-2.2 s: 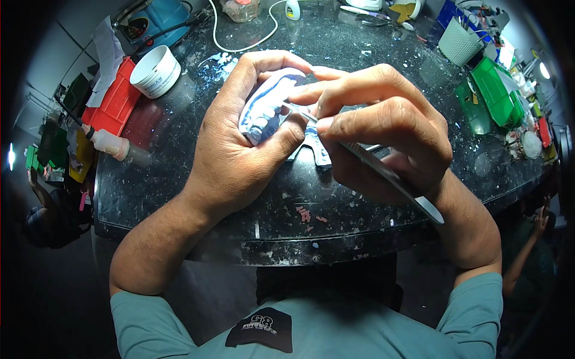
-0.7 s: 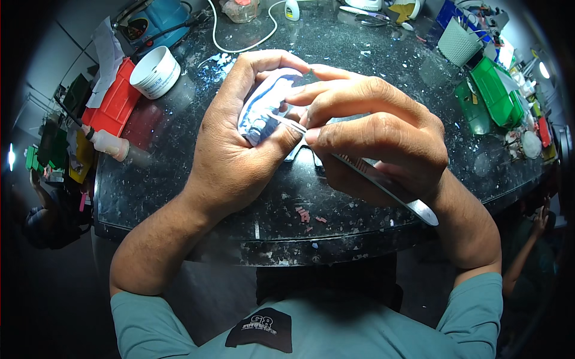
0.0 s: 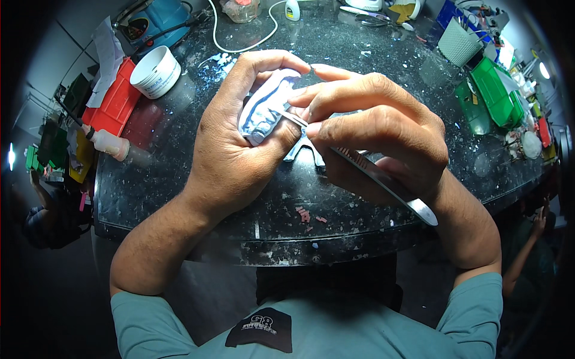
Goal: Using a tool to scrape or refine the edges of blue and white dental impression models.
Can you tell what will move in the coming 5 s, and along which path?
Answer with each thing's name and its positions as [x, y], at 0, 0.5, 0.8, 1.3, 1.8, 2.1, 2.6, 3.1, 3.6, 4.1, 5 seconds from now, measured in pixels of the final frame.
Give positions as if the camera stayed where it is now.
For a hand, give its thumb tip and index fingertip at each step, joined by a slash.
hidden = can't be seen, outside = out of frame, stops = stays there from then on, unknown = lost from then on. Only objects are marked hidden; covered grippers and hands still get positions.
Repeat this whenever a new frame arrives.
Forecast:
blue dental cast with thick base: [267, 107] [267, 107] [267, 101] [272, 106] [282, 109] [279, 111] [274, 104] [267, 96] [258, 92] [253, 88] [246, 93]
steel scalpel with flat handle: [361, 163] [359, 179] [364, 162] [378, 130] [373, 137] [369, 140] [367, 151] [377, 141] [376, 143] [377, 140] [376, 154]
left hand: [329, 134]/[296, 60] [295, 128]/[296, 69] [307, 119]/[303, 64] [232, 71]/[303, 68] [241, 91]/[300, 80] [239, 99]/[286, 76] unknown
right hand: [317, 152]/[310, 139] [315, 160]/[308, 150] [316, 139]/[318, 127] [335, 106]/[328, 87] [335, 116]/[325, 99] [328, 118]/[321, 101] [325, 126]/[323, 114] [336, 113]/[330, 98] [331, 118]/[322, 106] [330, 114]/[324, 96] [321, 122]/[323, 112]

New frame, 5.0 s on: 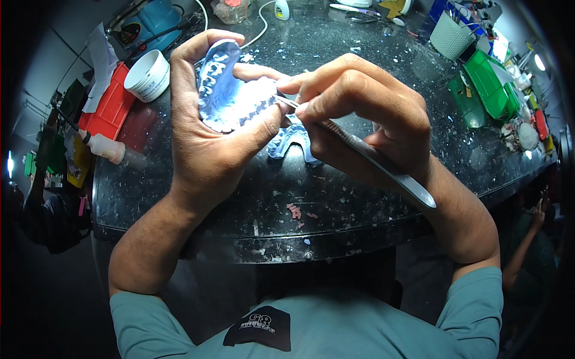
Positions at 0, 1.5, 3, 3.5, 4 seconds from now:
blue dental cast with thick base: [232, 94] [264, 108] [292, 154] [289, 148] [285, 143]
smaller blue dental cast: [293, 141] [318, 59] [316, 101] [319, 95] [317, 85]
steel scalpel with flat handle: [361, 148] [387, 73] [367, 113] [365, 109] [363, 104]
left hand: [279, 111]/[243, 34] [298, 119]/[298, 98] [314, 172]/[324, 140] [313, 166]/[318, 129] [307, 160]/[313, 119]
right hand: [305, 119]/[306, 109] [333, 62]/[327, 35] [308, 119]/[307, 71] [308, 116]/[310, 69] [319, 114]/[311, 61]

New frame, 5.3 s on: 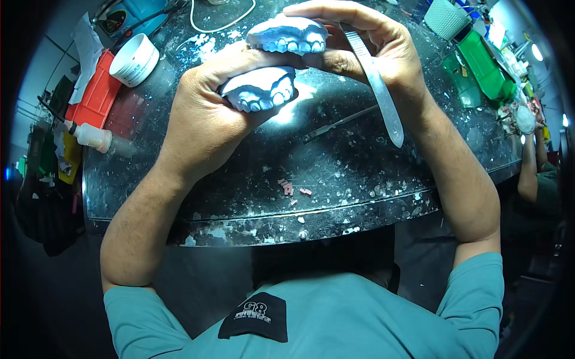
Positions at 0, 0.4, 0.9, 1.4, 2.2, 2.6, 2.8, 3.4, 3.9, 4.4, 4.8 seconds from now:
blue dental cast with thick base: [259, 89] [261, 88] [262, 90] [232, 56] [214, 52] [225, 46] [246, 68] [275, 92] [282, 91] stops
smaller blue dental cast: [287, 37] [287, 34] [287, 35] [292, 30] [295, 27] [299, 22] [302, 10] [288, 29] stops
steel scalpel with flat handle: [368, 66] [369, 66] [368, 64] [380, 48] [407, 47] [411, 49] [415, 50] [404, 54] [398, 56] stops
left hand: [289, 100]/[292, 66] [285, 105]/[289, 64] [285, 97]/[289, 62] [264, 64]/[283, 58] [188, 36]/[256, 34] [196, 24]/[261, 34] [191, 21]/[279, 47] [229, 37]/[306, 74] [237, 46]/[304, 61] stops
right hand: [323, 65]/[294, 12] [321, 63]/[298, 10] [323, 62]/[303, 15] [325, 34]/[302, 26] [345, 16]/[309, 22] [339, 16]/[308, 13] [342, 10]/[312, 2] [331, 26]/[298, 19] [326, 27]/[295, 24] stops

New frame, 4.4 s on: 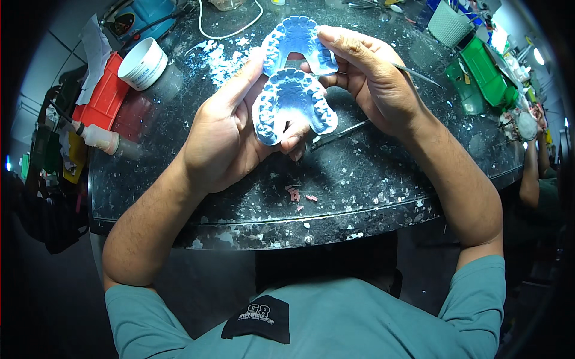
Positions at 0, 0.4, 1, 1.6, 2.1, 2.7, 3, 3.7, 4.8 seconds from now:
blue dental cast with thick base: [291, 101] [292, 100] [276, 87] [272, 81] [274, 79] [282, 93] [286, 97] [286, 98] [293, 95]
steel scalpel with flat handle: [402, 67] [402, 68] [390, 60] [391, 59] [393, 58] [379, 70] [379, 71] [379, 72] [384, 78]
left hand: [248, 56]/[311, 69] [245, 55]/[309, 67] [286, 104]/[287, 79] [281, 88]/[283, 77] [281, 89]/[287, 72] [294, 107]/[299, 81] [291, 112]/[300, 81] [291, 113]/[303, 83] [296, 108]/[298, 80]
right hand: [333, 38]/[302, 35] [334, 37]/[303, 34] [329, 60]/[309, 22] [333, 57]/[316, 25] [336, 56]/[320, 24] [325, 63]/[309, 30] [327, 65]/[310, 30] [326, 65]/[307, 30] [326, 67]/[314, 25]

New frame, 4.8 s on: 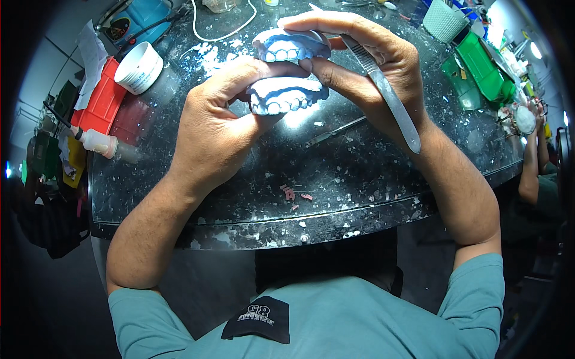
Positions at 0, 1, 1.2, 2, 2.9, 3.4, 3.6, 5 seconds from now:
blue dental cast with thick base: [286, 94] [290, 91] [290, 90] [289, 87] [291, 89] [273, 98] [280, 116] [284, 112]
smaller blue dental cast: [290, 46] [293, 43] [293, 42] hidden [294, 42] [295, 38] [295, 55] [300, 55]
steel scalpel with flat handle: [376, 74] [382, 74] [383, 72] hidden [385, 74] [396, 61] [379, 62] [372, 71]
left hand: [289, 107]/[290, 79] [295, 108]/[293, 72] [296, 110]/[292, 72] [290, 106]/[284, 78] [294, 107]/[288, 85] [296, 114]/[299, 84] [299, 133]/[310, 95] [285, 129]/[305, 95]

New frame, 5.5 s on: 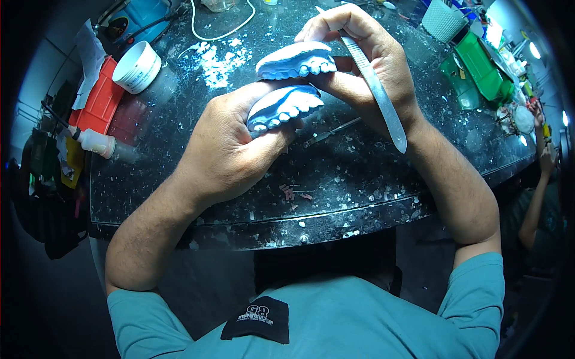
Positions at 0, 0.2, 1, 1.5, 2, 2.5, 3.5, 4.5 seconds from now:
blue dental cast with thick base: [283, 107] [282, 106] [282, 106] [282, 106] [281, 106] [306, 152] [299, 125] [293, 127]
steel scalpel with flat handle: [369, 76] [369, 77] [368, 78] [368, 78] [371, 63] [383, 53] stops
left hand: [287, 123]/[297, 100] [290, 122]/[298, 101] [289, 124]/[296, 104] [291, 124]/[299, 102] [293, 121]/[307, 96] [286, 144]/[326, 148] [237, 53]/[334, 108] [248, 62]/[329, 100]
right hand: [315, 73]/[313, 40] [314, 74]/[312, 40] [308, 75]/[310, 42] [308, 75]/[311, 44] [306, 60]/[295, 61] [311, 35]/[295, 62] [318, 29]/[297, 66] [319, 30]/[291, 53]

